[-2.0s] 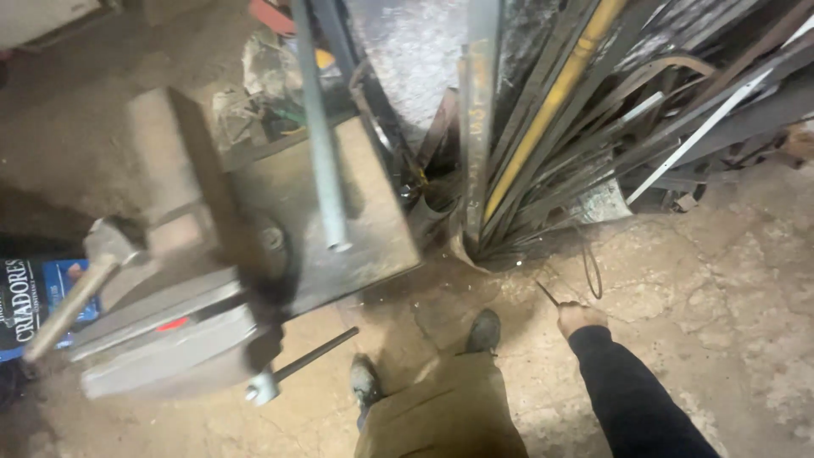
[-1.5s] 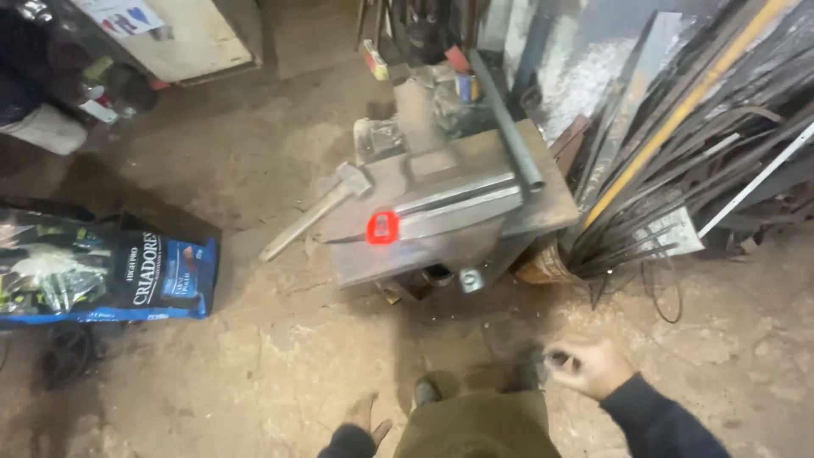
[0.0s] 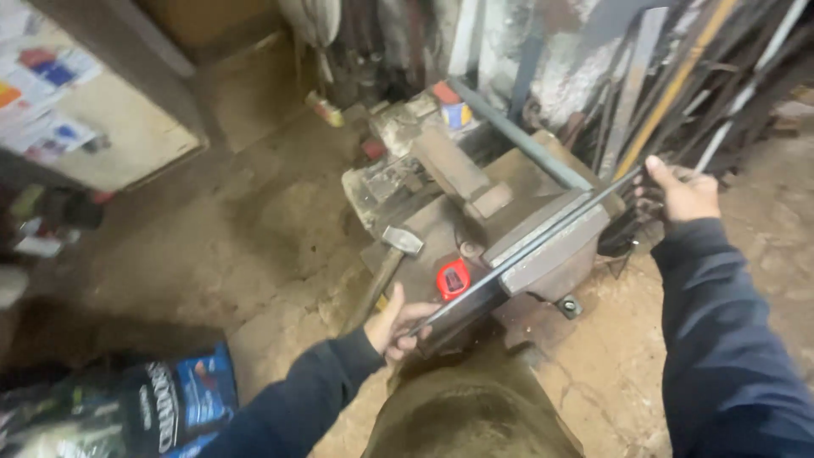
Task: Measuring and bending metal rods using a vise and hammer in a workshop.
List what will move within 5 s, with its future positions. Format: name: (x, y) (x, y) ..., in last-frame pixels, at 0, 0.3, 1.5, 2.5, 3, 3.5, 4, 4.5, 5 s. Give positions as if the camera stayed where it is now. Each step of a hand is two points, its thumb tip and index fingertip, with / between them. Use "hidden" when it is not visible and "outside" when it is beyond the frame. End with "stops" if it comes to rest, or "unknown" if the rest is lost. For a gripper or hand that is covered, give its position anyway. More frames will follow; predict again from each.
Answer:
thin steel rod: (528, 249) (524, 254) (523, 254) (512, 263) (512, 263) (512, 263) (512, 263) (512, 263) (544, 236)
red tape measure: (453, 279) (453, 279) (453, 279) (444, 359) (377, 425) (346, 402) (354, 393) (440, 303) (442, 299)
steel vise handle: (571, 307) (584, 305) (549, 324) (525, 326) (525, 326) (525, 326) (525, 326) (535, 329) (546, 317)
left hand: (392, 282)/(441, 309) (405, 284)/(447, 304) (407, 276)/(451, 300) (443, 386)/(449, 345) (366, 455)/(384, 397) (340, 419)/(355, 385) (358, 401)/(367, 364) (462, 328)/(450, 326) (495, 282)/(485, 279)
right hand: (649, 165)/(645, 178) (596, 285)/(601, 272) (544, 337)/(542, 316) (475, 364)/(473, 345) (454, 366)/(457, 366) (479, 304)/(479, 310) (483, 338)/(481, 345) (508, 385)/(526, 377) (520, 319)/(521, 317)

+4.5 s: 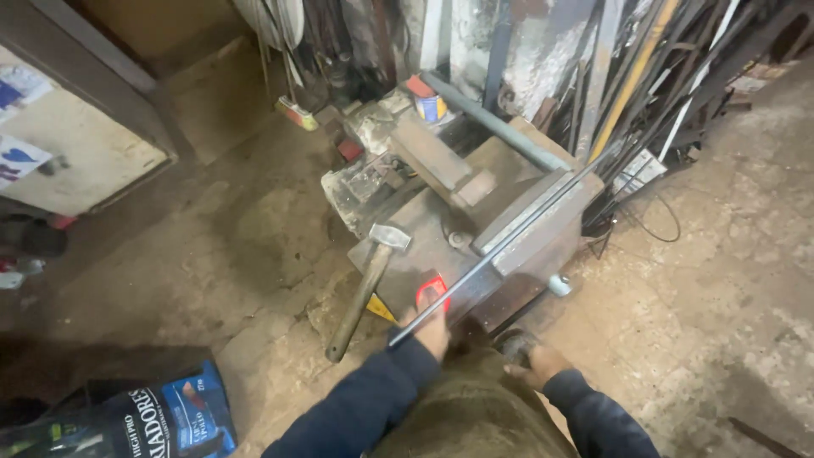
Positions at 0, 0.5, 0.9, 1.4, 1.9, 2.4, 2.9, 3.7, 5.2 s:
thin steel rod: (502, 249) (530, 219) (531, 217) (533, 220) (505, 240) stops
red tape measure: (432, 295) (435, 290) (437, 285) (437, 285) (437, 285) (435, 348) (386, 417) (348, 393) (444, 266)
steel vise handle: (528, 312) (536, 300) (604, 240) (571, 271) (522, 317) stops
left hand: (457, 318)/(445, 317) (486, 268)/(476, 266) (485, 266)/(476, 267) (489, 266)/(476, 265) (402, 285)/(390, 282) (447, 364)/(436, 314) (392, 433)/(397, 383) (354, 404)/(355, 381) (446, 289)/(435, 258)
right hand: (506, 370)/(523, 360) (511, 305)/(512, 302) (635, 210)/(639, 199) (575, 273)/(583, 257) (528, 369)/(526, 346) (471, 358)/(470, 331) (452, 376)/(456, 367) (476, 287)/(475, 301) (470, 360)/(477, 359)

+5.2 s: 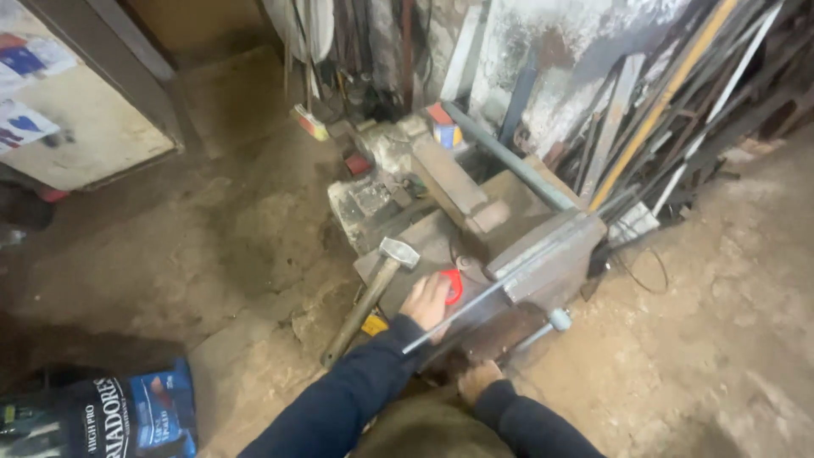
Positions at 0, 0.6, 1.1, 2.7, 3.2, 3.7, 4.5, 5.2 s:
galvanized steel pipe: (507, 156) (506, 156) (523, 180) outside (345, 373) (368, 362) (426, 438) (417, 416)
left hand: (452, 309)/(445, 277) (414, 374)/(401, 361) (441, 408)/(424, 396) unknown
right hand: (464, 384)/(470, 383) (560, 193)/(582, 180) (577, 252)/(591, 243) outside outside/(355, 456) outside/(322, 444) outside outside

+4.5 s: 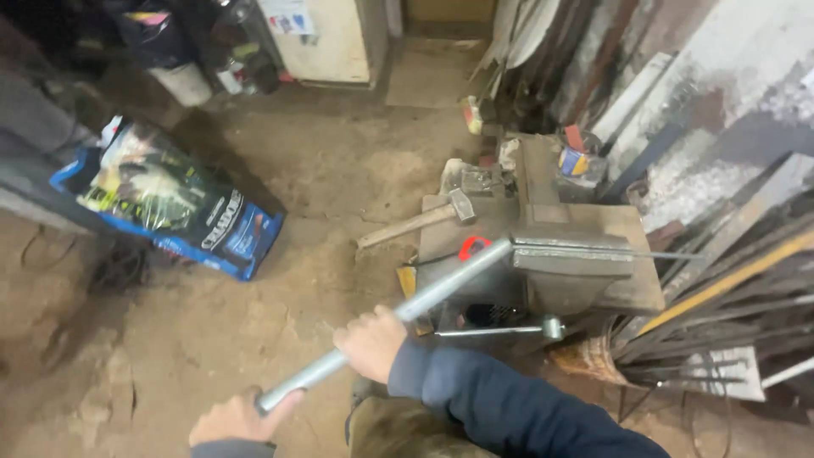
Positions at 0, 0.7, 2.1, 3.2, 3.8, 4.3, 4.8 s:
galvanized steel pipe: (388, 326) (393, 310) (413, 347) (448, 440) (537, 424) (569, 325) (632, 261)
left hand: (296, 388)/(256, 397) (306, 390)/(266, 396) outside unknown
right hand: (346, 337)/(351, 339) (335, 353)/(337, 354) (378, 408)/(382, 409) outside (520, 449)/(518, 435) (612, 380)/(625, 353) (637, 367)/(648, 343)

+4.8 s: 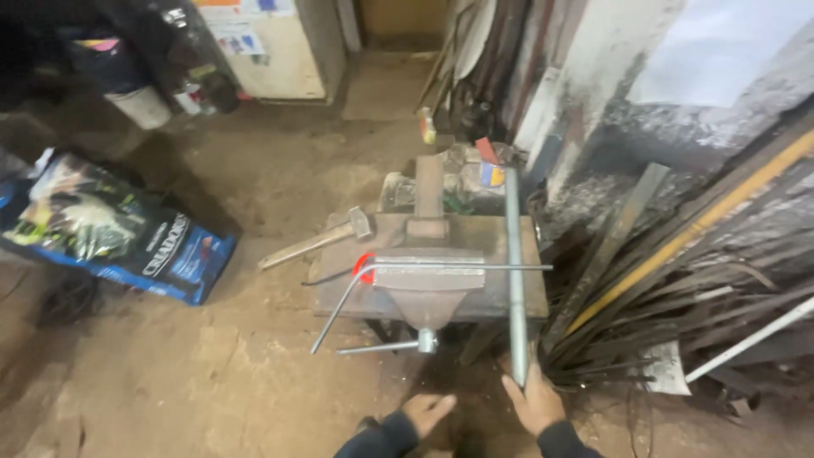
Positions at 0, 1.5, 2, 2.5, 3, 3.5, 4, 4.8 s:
thin steel rod: (413, 266) (400, 254) outside outside outside outside outside outside
galvanized steel pipe: (515, 274) (504, 218) stops
left hand: (451, 402)/(451, 409) (367, 252)/(364, 260) unknown
right hand: (507, 379)/(525, 355) (633, 380)/(638, 397) unknown

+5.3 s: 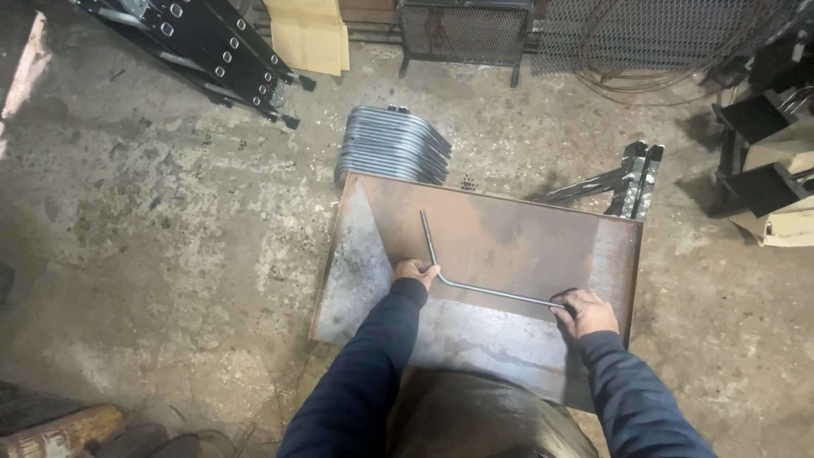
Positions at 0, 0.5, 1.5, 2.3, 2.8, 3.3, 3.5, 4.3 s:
thin steel rod: (481, 290) (480, 290) (479, 292) outside outside outside outside outside
left hand: (437, 268)/(429, 268) (435, 266)/(424, 266) (372, 389)/(371, 389) outside outside outside outside outside
right hand: (553, 308)/(555, 302) (553, 309)/(559, 303) (515, 308)/(520, 296) outside outside outside outside outside

